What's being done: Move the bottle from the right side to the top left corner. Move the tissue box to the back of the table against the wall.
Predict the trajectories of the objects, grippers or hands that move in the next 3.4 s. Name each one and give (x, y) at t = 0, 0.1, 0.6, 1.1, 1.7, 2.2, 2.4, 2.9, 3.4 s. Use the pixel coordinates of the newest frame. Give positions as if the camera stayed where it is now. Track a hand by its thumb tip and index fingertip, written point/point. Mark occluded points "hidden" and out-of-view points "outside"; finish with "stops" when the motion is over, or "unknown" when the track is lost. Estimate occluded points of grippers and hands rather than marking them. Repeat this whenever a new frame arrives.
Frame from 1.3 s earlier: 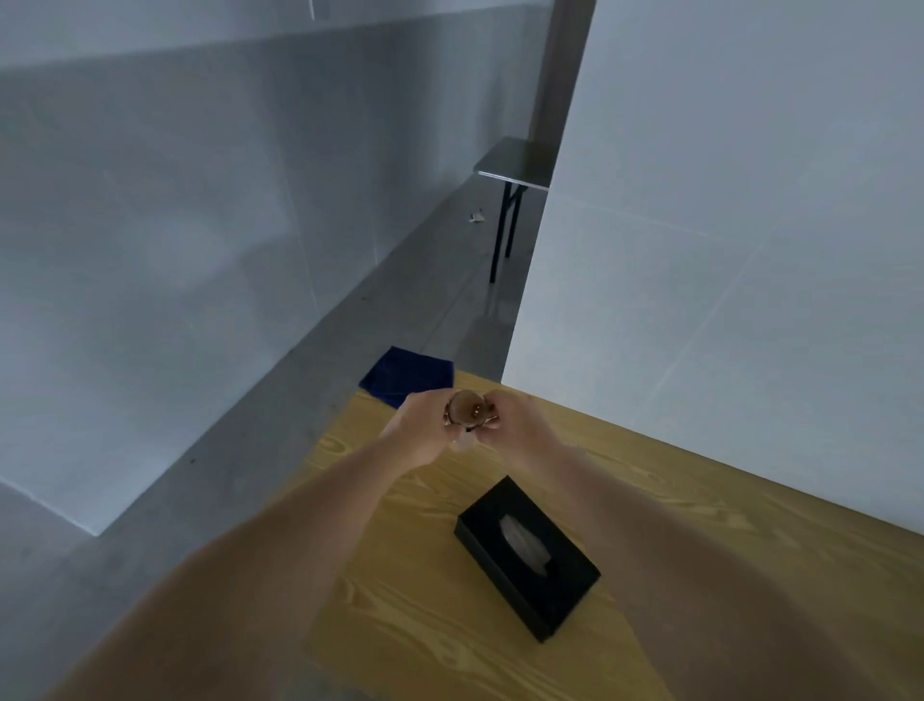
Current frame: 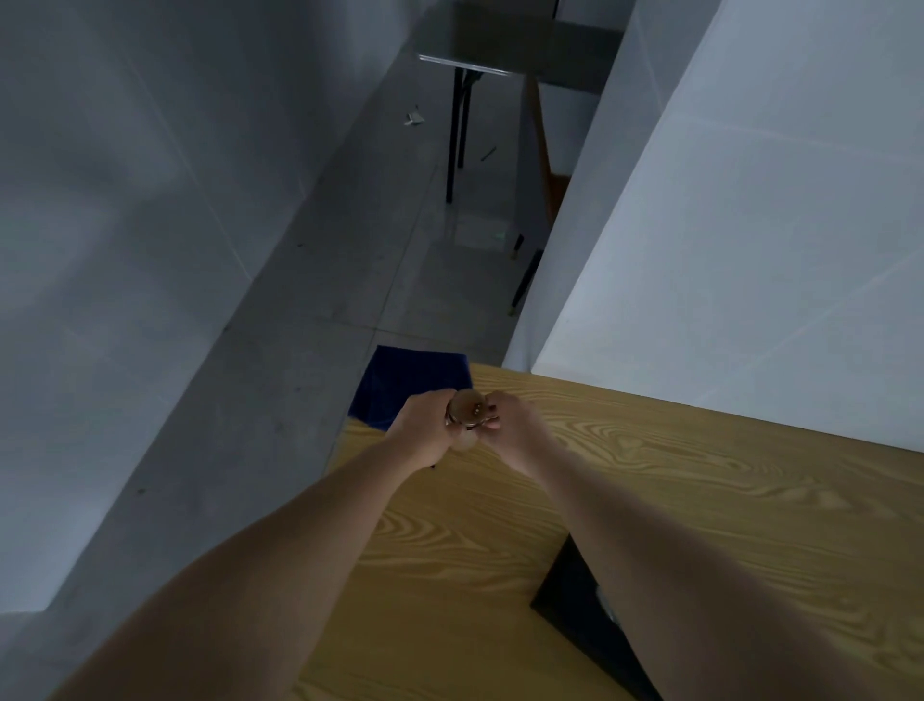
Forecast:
black tissue box: (592, 614) (592, 614) (592, 614) (592, 614) (616, 606) (613, 595) (612, 558) (593, 441) (582, 409)
left hand: (464, 427)/(462, 421) (460, 423)/(458, 417) (443, 436)/(434, 432) (555, 584)/(537, 511) (576, 652)/(576, 566) (592, 644)/(589, 562) (595, 608)/(587, 525) (584, 478)/(562, 424) (572, 434)/(558, 395)
right hand: (475, 432)/(476, 418) (473, 430)/(473, 416) (478, 442)/(493, 418) (584, 587)/(631, 538) outside/(740, 660) (655, 699)/(704, 642) (655, 648)/(698, 590) (645, 492)/(663, 446) (625, 448)/(638, 411)

